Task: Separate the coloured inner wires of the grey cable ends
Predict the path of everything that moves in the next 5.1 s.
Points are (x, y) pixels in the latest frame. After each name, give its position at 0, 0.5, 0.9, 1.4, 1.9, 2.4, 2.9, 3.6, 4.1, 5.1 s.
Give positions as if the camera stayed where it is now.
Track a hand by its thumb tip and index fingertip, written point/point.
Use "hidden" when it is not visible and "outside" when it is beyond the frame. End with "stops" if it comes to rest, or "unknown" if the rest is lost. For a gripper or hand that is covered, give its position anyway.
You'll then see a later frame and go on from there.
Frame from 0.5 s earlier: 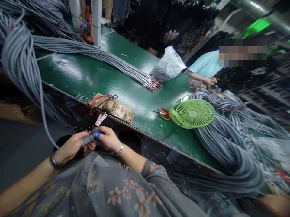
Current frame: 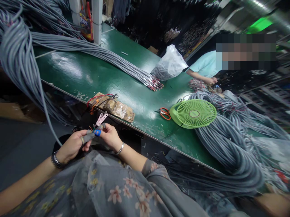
grey cable with coloured inner wires: (91, 133) (90, 133) (92, 139) (91, 134) (91, 136) (90, 134) (90, 134) (92, 136) (96, 133) (95, 132)
left hand: (95, 137)/(91, 141) (94, 135)/(89, 139) (96, 141)/(89, 149) (94, 137)/(90, 144) (93, 140)/(89, 146) (92, 138)/(89, 146) (92, 137)/(89, 142) (92, 135)/(91, 136) (98, 131)/(94, 134) (97, 134)/(93, 137)
right hand: (91, 134)/(99, 131) (92, 137)/(98, 138) (94, 135)/(90, 127) (92, 133)/(100, 128) (93, 133)/(94, 130) (88, 134)/(95, 133) (88, 133)/(96, 133) (103, 110)/(97, 120) (101, 110)/(99, 118) (104, 109)/(98, 118)

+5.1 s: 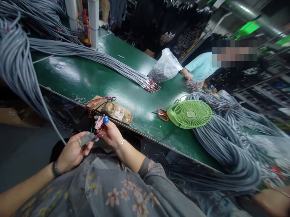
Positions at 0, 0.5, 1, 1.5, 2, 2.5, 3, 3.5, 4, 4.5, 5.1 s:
grey cable with coloured inner wires: (94, 135) (93, 139) (94, 133) (94, 137) (92, 136) (92, 135) (89, 136) (92, 133) (88, 136) (92, 133) (90, 136)

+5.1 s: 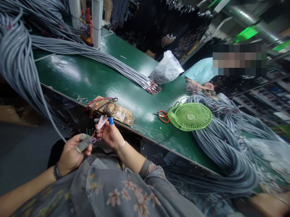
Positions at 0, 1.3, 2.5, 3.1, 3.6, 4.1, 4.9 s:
grey cable with coloured inner wires: (91, 137) (91, 136) (87, 135) (91, 132) (90, 136) (92, 143) (89, 140)
left hand: (96, 141)/(90, 143) (94, 140)/(90, 142) (94, 140)/(90, 144) (98, 136)/(93, 139) (98, 140)/(92, 145) (101, 147)/(97, 152) (98, 145)/(93, 149)
right hand: (106, 113)/(98, 124) (106, 116)/(97, 126) (102, 120)/(100, 128) (105, 112)/(98, 121) (101, 124)/(97, 131) (93, 138)/(96, 137) (90, 141)/(95, 138)

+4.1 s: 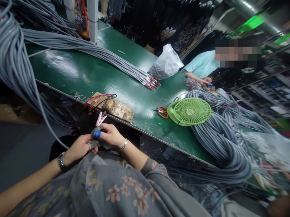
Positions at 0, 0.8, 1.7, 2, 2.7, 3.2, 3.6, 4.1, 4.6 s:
grey cable with coloured inner wires: (92, 140) (88, 138) (84, 132) (85, 132) (91, 130) (88, 135) (88, 131) (87, 133) (88, 130)
left hand: (101, 144)/(96, 148) (98, 142)/(93, 146) (89, 134)/(85, 133) (92, 135)/(87, 136) (96, 134)/(92, 134) (95, 138)/(91, 139) (95, 134)/(91, 135) (94, 137)/(88, 137) (95, 131)/(91, 133)
right hand: (93, 135)/(96, 134) (89, 138)/(95, 135) (86, 138)/(95, 135) (104, 119)/(101, 127) (102, 108)/(96, 117) (103, 110)/(97, 120) (101, 112)/(97, 118) (103, 109)/(96, 120) (103, 115)/(101, 121)

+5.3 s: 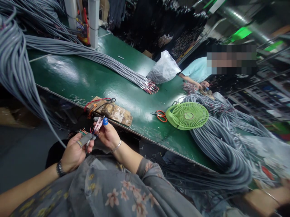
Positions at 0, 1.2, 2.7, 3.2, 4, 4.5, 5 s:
grey cable with coloured inner wires: (87, 133) (87, 135) (81, 136) (86, 133) (89, 133) (84, 138) (82, 136)
left hand: (96, 137)/(89, 137) (96, 140)/(89, 138) (89, 140)/(85, 140) (92, 138)/(88, 137) (97, 138)/(92, 139) (93, 142)/(89, 143) (90, 140)/(88, 142)
right hand: (100, 114)/(97, 120) (100, 115)/(97, 123) (100, 123)/(101, 129) (102, 115)/(96, 124) (100, 114)/(97, 123) (94, 129)/(94, 133) (87, 138)/(95, 137)

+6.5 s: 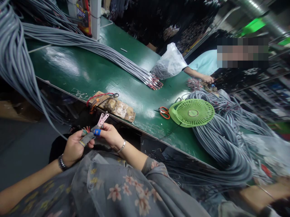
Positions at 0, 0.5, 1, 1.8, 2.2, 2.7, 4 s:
grey cable with coloured inner wires: (87, 131) (85, 130) (88, 127) (86, 129) (90, 131) (84, 129) (76, 129)
left hand: (96, 136)/(92, 139) (93, 133)/(89, 135) (97, 132)/(91, 133) (95, 134)/(90, 136) (99, 137)/(94, 139) (93, 135)/(88, 134) (84, 132)/(80, 134)
right hand: (89, 132)/(95, 131) (90, 133)/(96, 132) (105, 110)/(98, 119) (102, 129)/(101, 129) (94, 132)/(99, 132) (101, 117)/(102, 124) (107, 124)/(105, 126)

